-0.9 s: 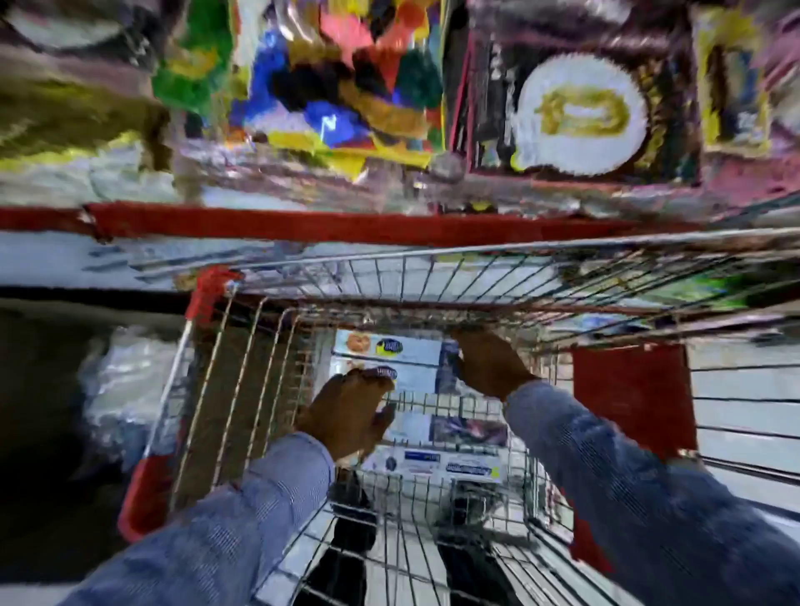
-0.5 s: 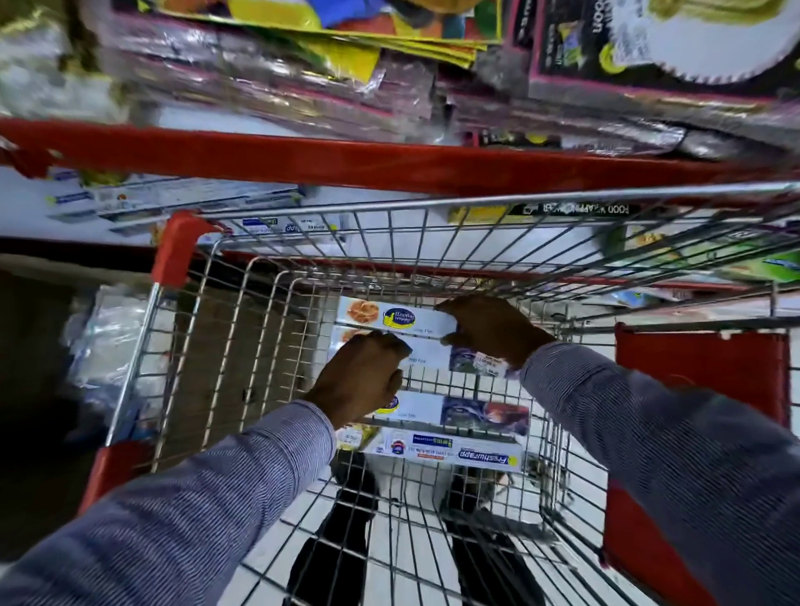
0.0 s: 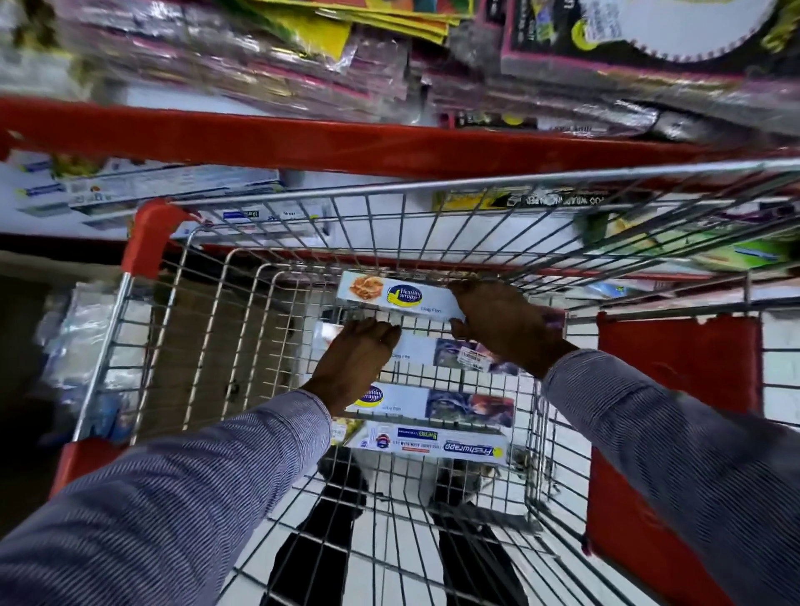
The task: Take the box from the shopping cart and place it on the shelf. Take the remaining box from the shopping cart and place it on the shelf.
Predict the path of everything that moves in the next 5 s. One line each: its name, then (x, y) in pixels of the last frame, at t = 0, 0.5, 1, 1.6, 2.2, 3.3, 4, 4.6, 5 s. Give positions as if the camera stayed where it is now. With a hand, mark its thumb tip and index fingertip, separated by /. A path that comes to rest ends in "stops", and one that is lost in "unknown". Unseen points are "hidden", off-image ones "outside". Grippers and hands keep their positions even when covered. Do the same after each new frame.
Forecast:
light blue cling film box: (448, 305) (469, 290) hidden hidden hidden hidden hidden hidden hidden
light blue cling film box: (419, 350) (433, 406) hidden hidden hidden hidden hidden hidden hidden
white Freshwrapp foil box: (419, 441) (419, 441) (419, 441) (419, 441) (419, 441) (419, 441) (419, 441) (419, 441) (403, 444)
left hand: (355, 367)/(383, 335) (378, 464)/(388, 387) unknown
right hand: (454, 319)/(455, 282) (477, 314)/(484, 264) unknown

